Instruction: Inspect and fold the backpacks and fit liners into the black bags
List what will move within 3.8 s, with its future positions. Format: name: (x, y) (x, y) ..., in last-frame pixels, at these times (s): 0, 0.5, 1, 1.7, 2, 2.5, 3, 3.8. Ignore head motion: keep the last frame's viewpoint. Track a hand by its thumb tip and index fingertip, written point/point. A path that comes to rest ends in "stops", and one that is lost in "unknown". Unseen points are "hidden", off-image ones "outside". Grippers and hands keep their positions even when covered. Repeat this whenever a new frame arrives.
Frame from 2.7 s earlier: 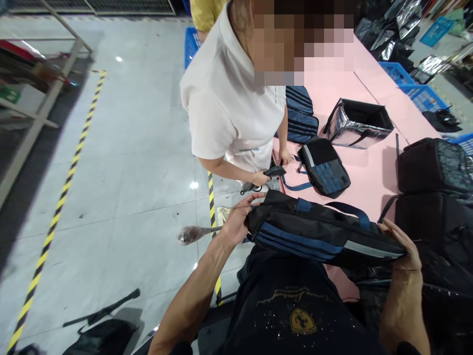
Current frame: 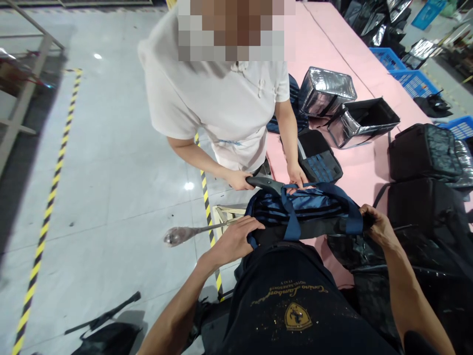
black and navy striped backpack: (306, 215) (304, 231) (304, 229) (300, 224) (299, 225) (294, 225) (295, 225) (304, 199)
left hand: (252, 238)/(265, 233) (259, 222)/(253, 231) (257, 225)/(258, 218) (257, 212)/(251, 221) (255, 212)/(250, 219) (254, 213)/(249, 217) (253, 222)/(251, 218) (266, 230)/(280, 225)

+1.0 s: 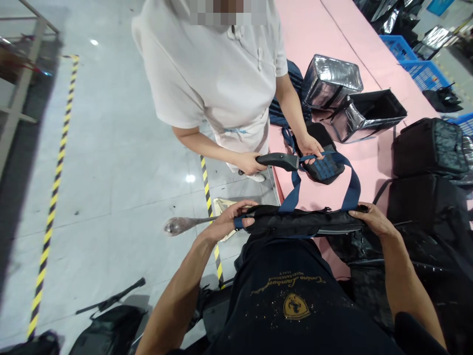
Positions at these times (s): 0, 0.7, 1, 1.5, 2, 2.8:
black and navy striped backpack: (303, 222) (299, 217) (298, 218) (293, 218) (294, 218) (303, 193)
left hand: (256, 217)/(257, 209) (256, 204)/(250, 212) (254, 204)/(249, 211) (253, 205)/(248, 209) (252, 213)/(249, 210) (265, 222)/(279, 217)
right hand: (346, 212)/(347, 213) (348, 204)/(342, 205) (347, 205)/(342, 207) (342, 206)/(339, 211) (343, 211)/(342, 212) (344, 201)/(344, 200)

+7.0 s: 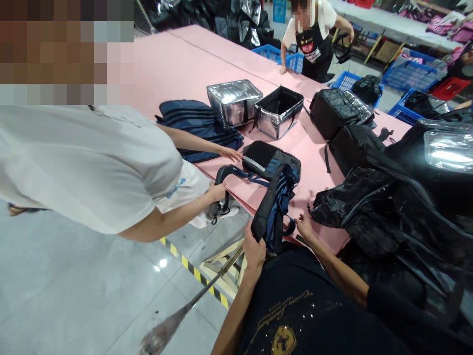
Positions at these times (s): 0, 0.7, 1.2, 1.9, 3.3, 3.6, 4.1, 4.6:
black and navy striped backpack: (274, 209) (277, 208) (278, 207) (285, 207) (268, 218) stops
left hand: (259, 237)/(251, 220) (262, 240)/(258, 221) (269, 237)/(262, 222) (270, 238)/(269, 226) (235, 216)/(232, 210) stops
right hand: (290, 212)/(291, 214) (281, 197)/(282, 198) (282, 196)/(282, 199) (295, 200)/(298, 205) (287, 228)/(285, 227) (290, 233)/(287, 232) (291, 227)/(289, 226) (288, 209)/(282, 207)

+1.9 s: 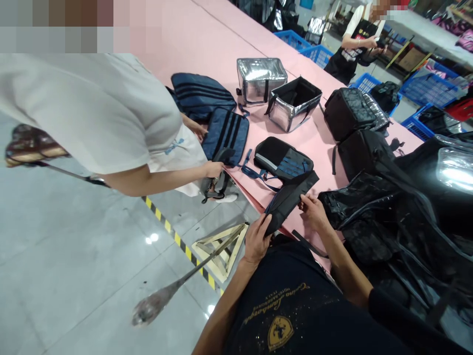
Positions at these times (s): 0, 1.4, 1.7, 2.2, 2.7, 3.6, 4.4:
black and navy striped backpack: (289, 201) (269, 210) (268, 211) (267, 213) (269, 209) (265, 220) (271, 208)
left hand: (270, 229)/(270, 217) (238, 203)/(236, 196) (239, 203)/(235, 196) (239, 205)/(234, 198) (240, 205)/(235, 199) (217, 212)/(220, 215) (234, 221)/(235, 232)
right hand: (301, 195)/(302, 201) (286, 223)/(283, 221) (287, 228)/(285, 226) (289, 222)/(287, 220) (290, 204)/(284, 201) (291, 183)/(290, 190) (299, 184)/(304, 188)

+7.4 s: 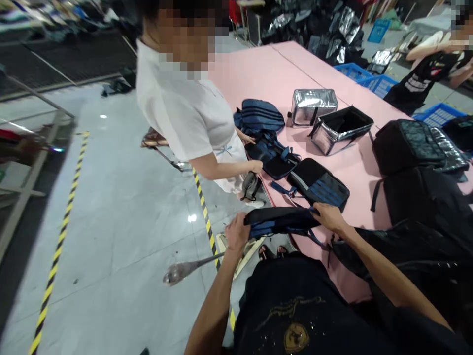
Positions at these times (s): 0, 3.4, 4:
black and navy striped backpack: (282, 221) (303, 222) (297, 227)
right hand: (313, 214)/(314, 213) (294, 251)/(291, 237) (339, 219)/(344, 214)

